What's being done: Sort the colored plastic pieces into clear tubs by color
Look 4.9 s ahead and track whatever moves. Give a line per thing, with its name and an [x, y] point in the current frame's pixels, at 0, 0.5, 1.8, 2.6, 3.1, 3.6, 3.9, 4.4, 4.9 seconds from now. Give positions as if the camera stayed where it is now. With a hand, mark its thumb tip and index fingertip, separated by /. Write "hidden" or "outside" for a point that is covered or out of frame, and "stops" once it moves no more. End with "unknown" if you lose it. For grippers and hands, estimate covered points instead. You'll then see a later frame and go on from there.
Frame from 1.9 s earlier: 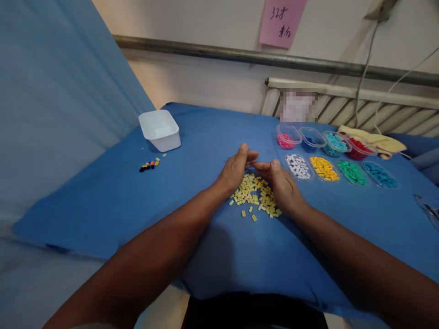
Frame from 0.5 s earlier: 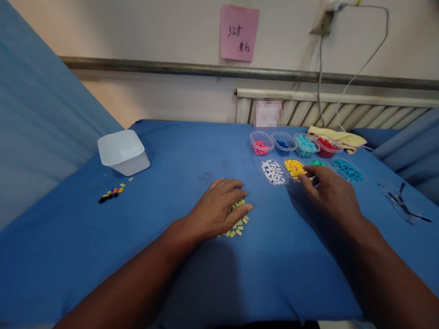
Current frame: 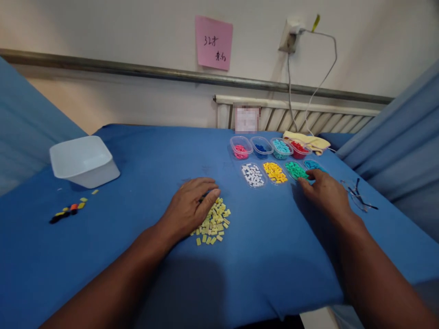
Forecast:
pile of pale yellow plastic pieces: [213, 222] [213, 222] [213, 222] [213, 222] [216, 226] [215, 214] [215, 208] [214, 198] [221, 216]
left hand: [220, 193]/[221, 190] [219, 191]/[220, 188] [218, 188]/[217, 187] [214, 183]/[222, 186] [229, 211]/[226, 191] [236, 203]/[235, 191] [233, 193]/[230, 180] [246, 249]/[241, 215] [220, 202]/[225, 197]
right hand: [301, 179]/[307, 174] [315, 175]/[326, 167] [274, 180]/[283, 169] [265, 191]/[263, 190] [268, 191]/[269, 191] [263, 208]/[260, 206] [264, 210]/[260, 208] [258, 220]/[248, 208] [247, 208]/[237, 203]

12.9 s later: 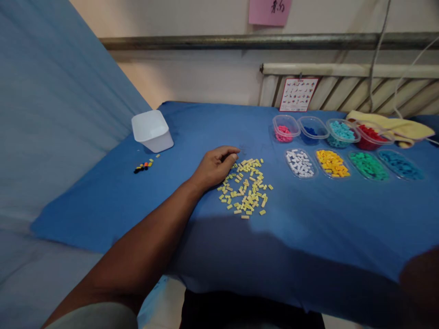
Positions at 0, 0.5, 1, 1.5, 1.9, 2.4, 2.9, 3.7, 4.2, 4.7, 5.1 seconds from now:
pile of pale yellow plastic pieces: [246, 186] [246, 186] [247, 170] [248, 182] [256, 184] [266, 185] [266, 178] [253, 169] [257, 174] stops
clear lid for white pieces: [300, 164] [300, 164] [300, 164] [300, 164] [300, 164] [300, 164] [292, 159] [298, 160] stops
left hand: [237, 156]/[239, 153] [231, 161]/[236, 158] [244, 165]/[252, 160] [228, 194]/[238, 173] [244, 176]/[252, 171] [282, 211]/[273, 169] [273, 184]/[272, 167] [275, 205]/[276, 200] [257, 182]/[257, 148] [253, 183]/[244, 144] [249, 183]/[242, 147]

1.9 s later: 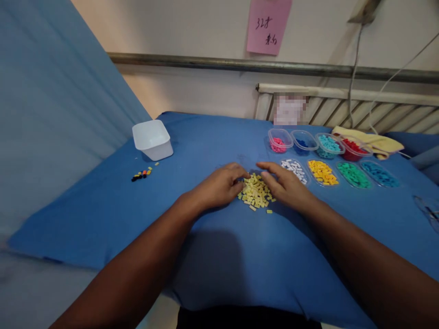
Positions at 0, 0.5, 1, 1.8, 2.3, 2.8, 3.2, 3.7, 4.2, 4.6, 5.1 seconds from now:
pile of pale yellow plastic pieces: [256, 192] [265, 193] [265, 187] [253, 178] [257, 182] [257, 182] [257, 182] [257, 182] [257, 182] [256, 184] [265, 182]
left hand: [245, 183]/[252, 179] [282, 218]/[271, 178] [272, 192]/[271, 175] [275, 212]/[275, 207] [258, 189]/[257, 158] [254, 191]/[246, 154] [250, 191]/[244, 156] [250, 191]/[245, 154] [253, 197]/[254, 165] [260, 200]/[252, 172] [270, 185]/[267, 169]
right hand: [263, 175]/[255, 166] [292, 180]/[308, 168] [285, 178]/[300, 169] [288, 179]/[303, 169] [281, 187]/[288, 160] [273, 191]/[283, 158] [273, 189]/[286, 156] [272, 187]/[286, 153] [276, 189]/[281, 158] [290, 179]/[304, 164] [286, 177]/[303, 160]

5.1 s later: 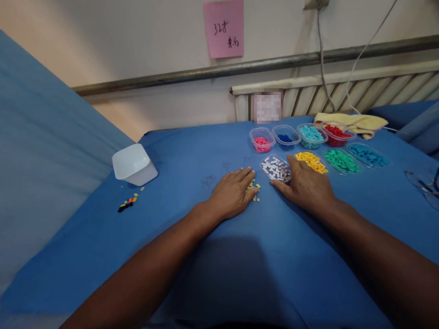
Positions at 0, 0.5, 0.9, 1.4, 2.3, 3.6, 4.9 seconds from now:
pile of pale yellow plastic pieces: [253, 188] [239, 186] [250, 194] [241, 198] [237, 203] [237, 197] [236, 193]
clear lid for white pieces: [276, 168] [270, 172] [270, 169] [260, 176] [237, 178] [229, 151] [194, 158]
left hand: [258, 190]/[254, 173] [267, 228]/[260, 194] [258, 208]/[253, 184] [227, 195]/[228, 177] [224, 186]/[224, 173] [251, 216]/[250, 190] [260, 220]/[262, 194]
right hand: [274, 179]/[288, 158] [277, 173]/[281, 162] [278, 174]/[283, 169] [271, 174]/[278, 176] [249, 184]/[251, 185] [236, 151]/[239, 155] [304, 171]/[328, 162]

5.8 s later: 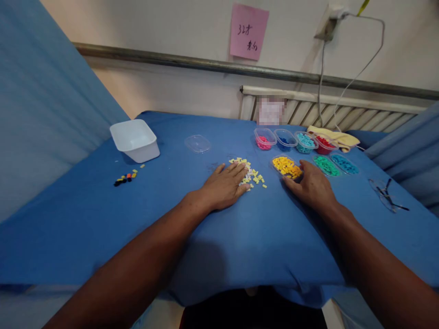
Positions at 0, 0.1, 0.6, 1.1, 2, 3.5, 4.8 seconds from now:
pile of pale yellow plastic pieces: [248, 175] [247, 176] [229, 185] [229, 185] [211, 178] [254, 177] [258, 187]
clear lid for bright yellow pieces: [287, 166] [280, 167] [244, 167] [237, 161] [196, 146] [196, 141] [196, 141]
clear lid with green pieces: [327, 165] [327, 165] [327, 165] [327, 165] [327, 165] [327, 163] [270, 158]
left hand: [250, 187]/[249, 171] [242, 181]/[243, 168] [227, 164]/[224, 155] [230, 170]/[230, 161] [254, 198]/[249, 193] [262, 162]/[249, 154] [256, 195]/[250, 176]
right hand: [285, 177]/[298, 161] [278, 179]/[290, 159] [251, 181]/[249, 156] [259, 176]/[243, 162] [194, 155]/[208, 146] [323, 167]/[336, 169] [273, 170]/[276, 151]

